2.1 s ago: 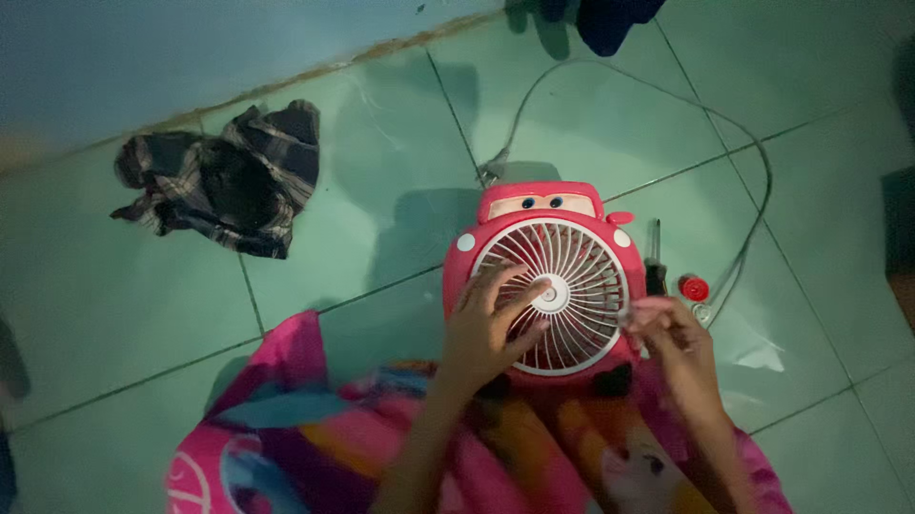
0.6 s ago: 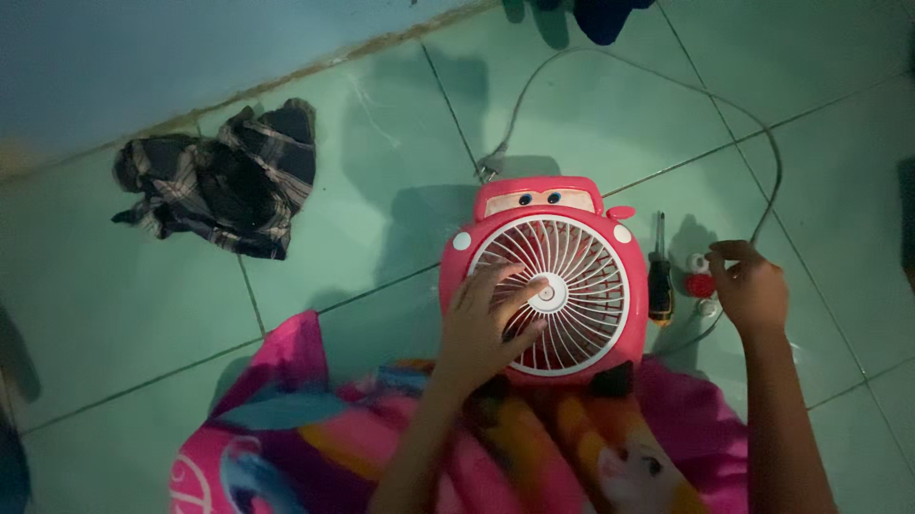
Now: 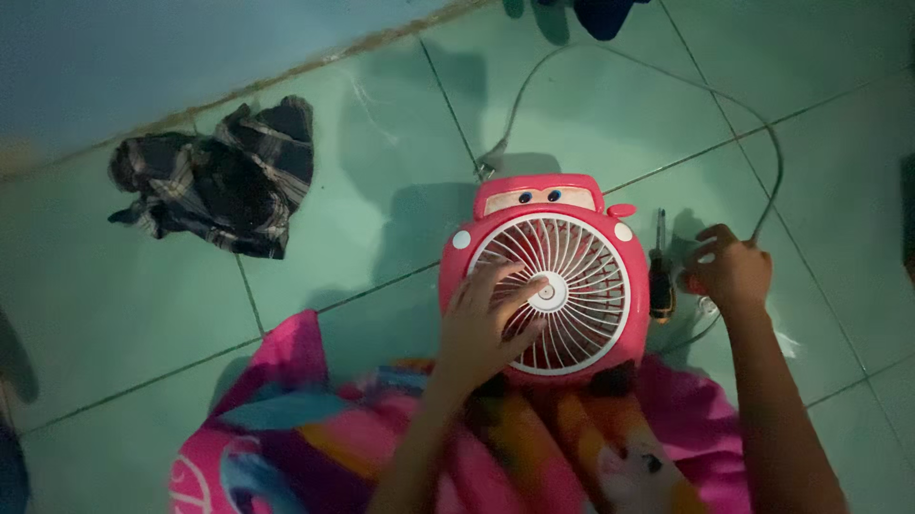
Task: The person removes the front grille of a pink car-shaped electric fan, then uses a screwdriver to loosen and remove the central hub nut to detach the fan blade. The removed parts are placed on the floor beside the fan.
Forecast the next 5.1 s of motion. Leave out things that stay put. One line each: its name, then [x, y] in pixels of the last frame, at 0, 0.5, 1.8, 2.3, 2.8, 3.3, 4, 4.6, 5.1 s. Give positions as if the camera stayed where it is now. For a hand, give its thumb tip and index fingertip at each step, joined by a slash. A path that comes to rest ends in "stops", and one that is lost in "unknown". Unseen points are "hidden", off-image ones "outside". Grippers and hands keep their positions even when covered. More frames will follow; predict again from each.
small white ring nut: [701, 261] [724, 250] [724, 302] [730, 263] [694, 265] stops
left hand: [544, 323]/[541, 280] [542, 321]/[536, 280] [536, 321]/[537, 276] [538, 323]/[537, 279] [539, 322]/[539, 278] [536, 325]/[534, 282] [533, 321]/[527, 283] [519, 310]/[508, 276] [520, 313]/[509, 280]
right hand: [691, 263]/[705, 241] [753, 263]/[738, 255] [745, 279]/[746, 289] [750, 263]/[751, 248] [705, 264]/[700, 242] [722, 252]/[726, 233] [624, 301]/[617, 298] [633, 307]/[633, 298] [622, 298]/[635, 283]

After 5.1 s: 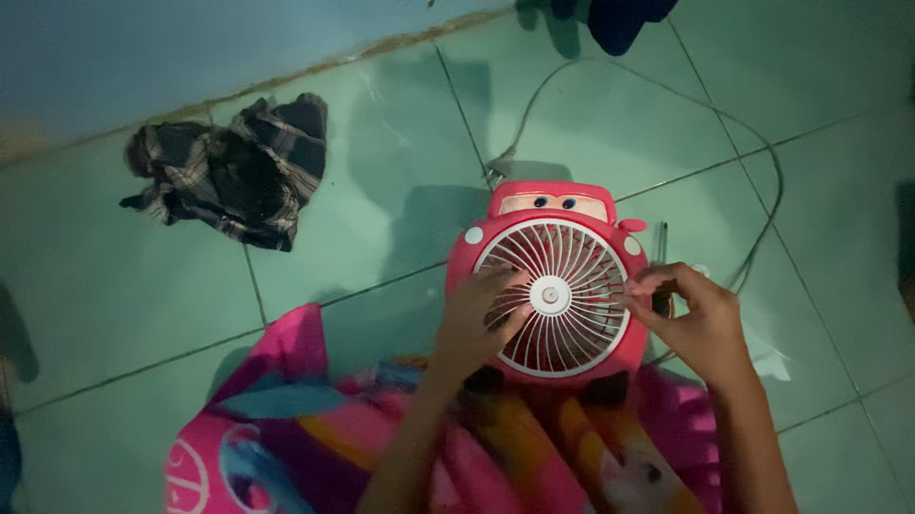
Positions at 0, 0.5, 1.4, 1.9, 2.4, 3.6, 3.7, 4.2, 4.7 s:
white round fan grille: [552, 297] [558, 300] [790, 323] [820, 350] [799, 333] [772, 308] stops
left hand: [530, 309]/[520, 276] [504, 298]/[498, 257] [531, 304]/[519, 268] [540, 306]/[527, 269] [537, 307]/[526, 269] [530, 306]/[518, 272] stops
right hand: [632, 298]/[645, 284] [630, 316]/[631, 303] [789, 373]/[788, 378] [794, 390]/[795, 396] [767, 375]/[801, 376] [691, 298]/[677, 283] [680, 300]/[670, 288] [691, 286]/[698, 271] [656, 298]/[678, 283]

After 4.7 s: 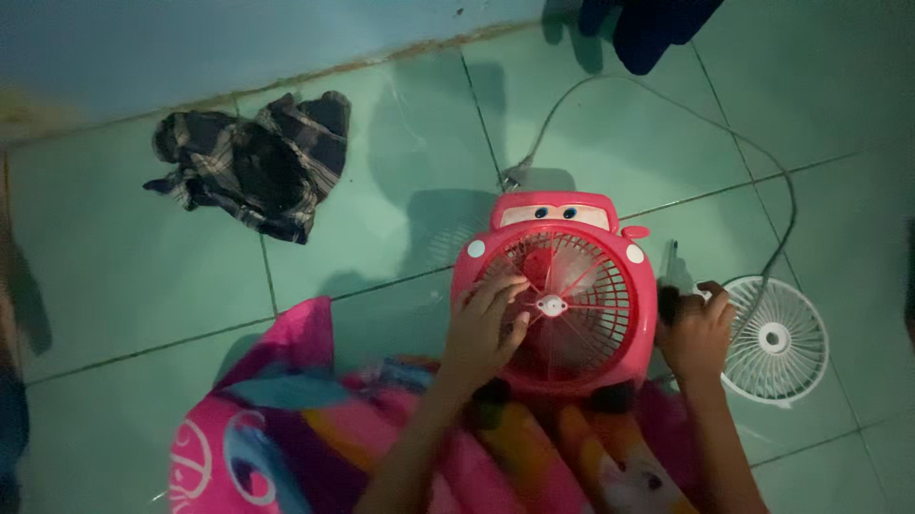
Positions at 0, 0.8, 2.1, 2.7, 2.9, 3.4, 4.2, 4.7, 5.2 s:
black and yellow screwdriver: [668, 297] [668, 297] [668, 297] [668, 303] [725, 293] [713, 319] [654, 298] [654, 298] [628, 305]
left hand: [525, 315]/[523, 284] [535, 316]/[520, 261] [530, 306]/[529, 279] [522, 301]/[522, 274] [523, 304]/[519, 263] [522, 297]/[517, 272] [519, 292]/[519, 280] [520, 295]/[520, 279] [519, 298]/[515, 260]
right hand: [656, 314]/[679, 300] [679, 309]/[684, 294] [699, 327]/[700, 304] [653, 313]/[687, 293] [710, 299]/[726, 290] [697, 313]/[710, 307] [631, 292]/[657, 278] [632, 290]/[659, 278] [613, 312]/[626, 289]

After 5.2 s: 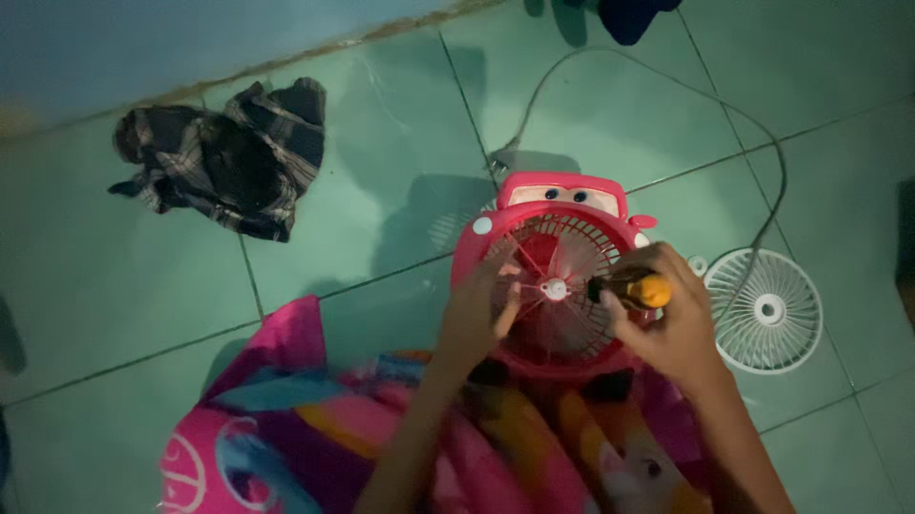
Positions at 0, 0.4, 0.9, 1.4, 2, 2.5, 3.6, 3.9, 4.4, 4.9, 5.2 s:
black and yellow screwdriver: [626, 290] [617, 293] [616, 259] [604, 265] [597, 273] [611, 278] [622, 274] [636, 268] [593, 276] [619, 276] [610, 259]
left hand: [514, 287]/[510, 249] [530, 301]/[524, 266] [517, 287]/[482, 243] [492, 279]/[483, 250] [486, 271]/[478, 238] [482, 273]/[463, 250] [495, 289]/[461, 264] [489, 286]/[457, 259] [488, 286]/[467, 254] [486, 282]/[457, 256] [487, 284]/[460, 254]
right hand: [610, 298]/[624, 273] [596, 283]/[610, 272] [595, 248]/[657, 265] [603, 288]/[596, 238] [591, 278]/[590, 248] [593, 254]/[628, 226] [625, 236]/[640, 224] [617, 256]/[675, 238] [600, 257]/[609, 260] [639, 237]/[626, 248] [638, 231]/[624, 225]

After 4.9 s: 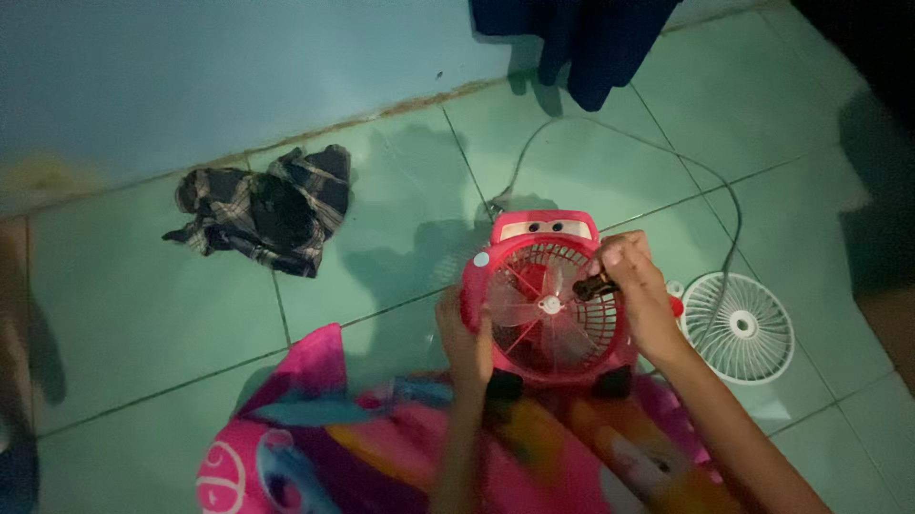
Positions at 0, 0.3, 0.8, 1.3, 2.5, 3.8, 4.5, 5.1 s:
right hand: [607, 253]/[599, 265] [605, 247]/[595, 245] [590, 272]/[586, 242] [577, 273]/[581, 263] [588, 273]/[594, 273] [599, 277]/[597, 268] [589, 282]/[613, 262] [598, 295]/[624, 266]

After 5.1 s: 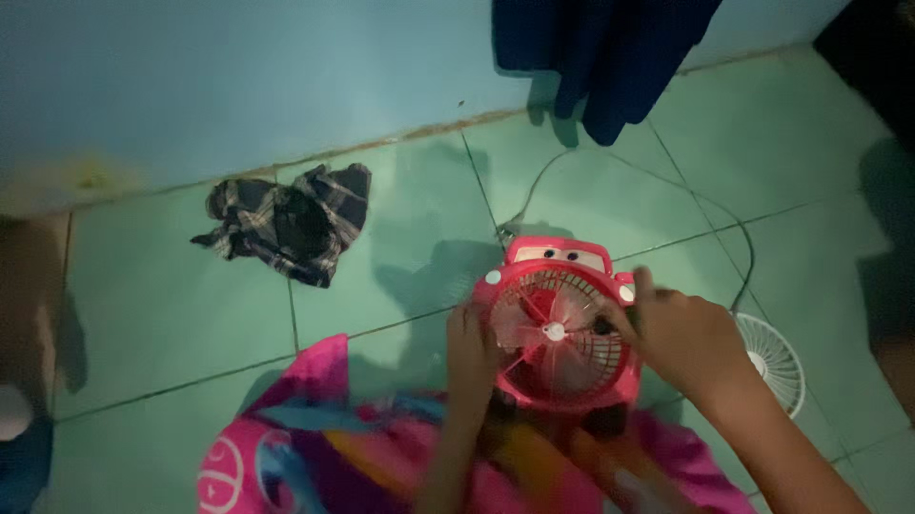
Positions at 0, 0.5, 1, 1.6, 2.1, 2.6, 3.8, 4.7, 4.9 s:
black and yellow screwdriver: [610, 321] [596, 314] [602, 310] [595, 314] [600, 329] [596, 318] [598, 319] [611, 302] [617, 301]
left hand: [490, 327]/[473, 302] [510, 324]/[512, 301] [554, 337]/[543, 315] [564, 339]/[556, 318] [562, 337]/[557, 319] [559, 340]/[559, 319] [559, 341]/[552, 319] [230, 419]/[215, 403] [230, 420]/[232, 418]
right hand: [606, 315]/[633, 288] [600, 304]/[628, 289] [590, 303]/[615, 284] [596, 336]/[591, 306] [589, 340]/[593, 305] [575, 338]/[598, 271] [592, 313]/[614, 288] [595, 295]/[621, 292] [595, 292]/[622, 289]

